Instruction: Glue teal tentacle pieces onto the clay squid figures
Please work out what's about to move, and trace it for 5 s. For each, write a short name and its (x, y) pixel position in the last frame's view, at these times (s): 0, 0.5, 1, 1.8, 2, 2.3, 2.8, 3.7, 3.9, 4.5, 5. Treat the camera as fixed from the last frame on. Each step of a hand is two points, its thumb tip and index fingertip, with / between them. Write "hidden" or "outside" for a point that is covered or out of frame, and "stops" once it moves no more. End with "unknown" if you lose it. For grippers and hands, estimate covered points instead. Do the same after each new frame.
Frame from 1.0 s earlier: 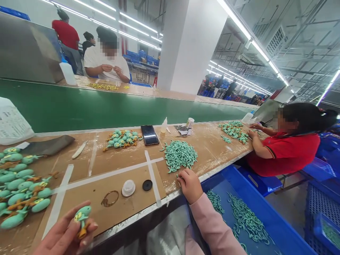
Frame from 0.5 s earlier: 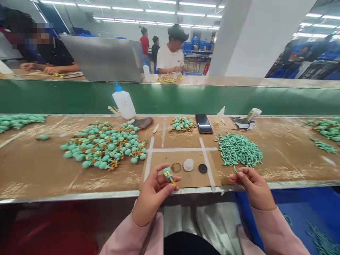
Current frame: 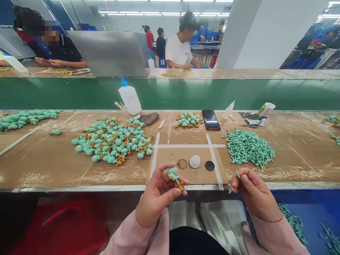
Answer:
teal squid figure with orange legs: (175, 177) (184, 188) (189, 192) (188, 190) (185, 189) (180, 188) (176, 187) (175, 185) stops
curved teal tentacle piece: (238, 175) (207, 178) (199, 181) (203, 159) (204, 154) (199, 151) (196, 152) (199, 152) (199, 153) (199, 152) (200, 159)
left hand: (180, 189)/(175, 168) (188, 188)/(188, 178) (193, 184)/(201, 187) (191, 184)/(194, 194) (187, 185)/(192, 184) (182, 188)/(186, 183) (179, 186)/(180, 179) (177, 184)/(178, 178) stops
right hand: (242, 176)/(239, 177) (214, 177)/(208, 181) (197, 182)/(194, 183) (190, 186)/(194, 192) (201, 158)/(205, 163) (196, 152)/(202, 156) (195, 154)/(200, 157) (197, 152)/(202, 157) (196, 154)/(201, 158) (197, 154)/(202, 158) (199, 160)/(205, 165)

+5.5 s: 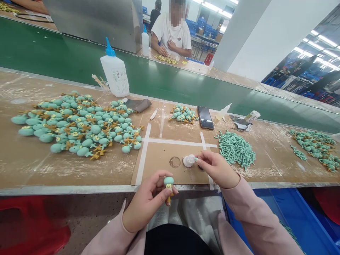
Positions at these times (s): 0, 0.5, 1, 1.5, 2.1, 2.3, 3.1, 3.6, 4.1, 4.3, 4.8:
teal squid figure with orange legs: (169, 186) (168, 184) (184, 189) (201, 191) (205, 193) (210, 193) (218, 206) (206, 196) (214, 209) (210, 207) (203, 198)
curved teal tentacle piece: (197, 159) (198, 160) (205, 184) (214, 192) (212, 196) (213, 199) (216, 219) (203, 210) (211, 223) (208, 222) (201, 211)
left hand: (172, 186)/(172, 178) (171, 187)/(170, 176) (185, 197)/(181, 170) (200, 198)/(195, 172) (202, 201)/(200, 174) (206, 204)/(202, 175) (217, 223)/(213, 202) (204, 207)/(197, 190) (211, 224)/(210, 205) (208, 225)/(207, 206) (198, 213)/(203, 197)
right hand: (196, 162)/(198, 165) (197, 161)/(203, 167) (205, 184)/(197, 182) (213, 191)/(209, 194) (213, 199)/(212, 207) (215, 200)/(211, 202) (224, 226)/(214, 207) (231, 224)/(212, 203) (211, 219)/(213, 211) (205, 215)/(209, 210) (199, 207)/(203, 203)

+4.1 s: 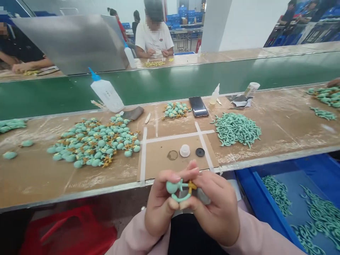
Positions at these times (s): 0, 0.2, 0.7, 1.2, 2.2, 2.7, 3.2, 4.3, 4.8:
teal squid figure with orange legs: (178, 187) (178, 187) (176, 182) (172, 173) (155, 158) stops
curved teal tentacle piece: (181, 199) (179, 199) (178, 193) (175, 183) (154, 163) stops
teal squid figure with orange legs: (129, 152) (129, 152) (129, 152) (129, 152) (129, 152) (122, 153) (109, 163) (167, 173) (186, 179)
curved teal tentacle piece: hidden hidden hidden hidden hidden (225, 148) (225, 153) (194, 176) (192, 178)
left hand: (175, 199)/(177, 184) (173, 200)/(175, 185) (171, 193)/(174, 179) (168, 179)/(171, 166) (126, 156)/(123, 153) (127, 154)/(124, 151) (91, 156)/(113, 161) (165, 163)/(174, 167) (187, 176)/(188, 187)
right hand: (181, 196)/(186, 190) (179, 194)/(185, 190) (178, 189)/(182, 185) (172, 185)/(178, 172) (222, 148)/(224, 149) (226, 150)/(223, 146) (229, 154)/(223, 152) (193, 178)/(192, 178) (190, 184)/(192, 185)

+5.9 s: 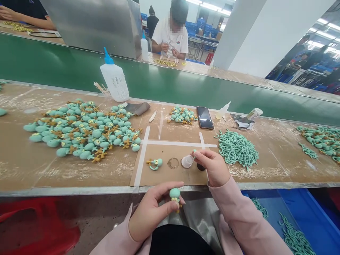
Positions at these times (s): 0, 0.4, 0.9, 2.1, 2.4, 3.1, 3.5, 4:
teal squid figure with orange legs: (175, 198) (172, 196) (171, 191) (168, 184) (172, 184) (183, 190) (186, 193) (190, 199)
curved teal tentacle piece: (194, 152) (191, 153) (192, 153) (200, 156) (188, 181) (194, 189) (193, 197) (192, 212)
left hand: (180, 202)/(183, 187) (178, 201)/(178, 187) (174, 192)/(176, 182) (174, 189)/(172, 177) (177, 190)/(174, 173) (187, 198)/(184, 177) (190, 201)/(191, 178) (185, 210)/(192, 190)
right hand: (194, 153)/(193, 156) (192, 153)/(191, 156) (192, 154)/(191, 157) (200, 159)/(201, 167) (193, 180)/(188, 188) (199, 193)/(199, 201) (197, 198)/(197, 208) (200, 208)/(202, 209)

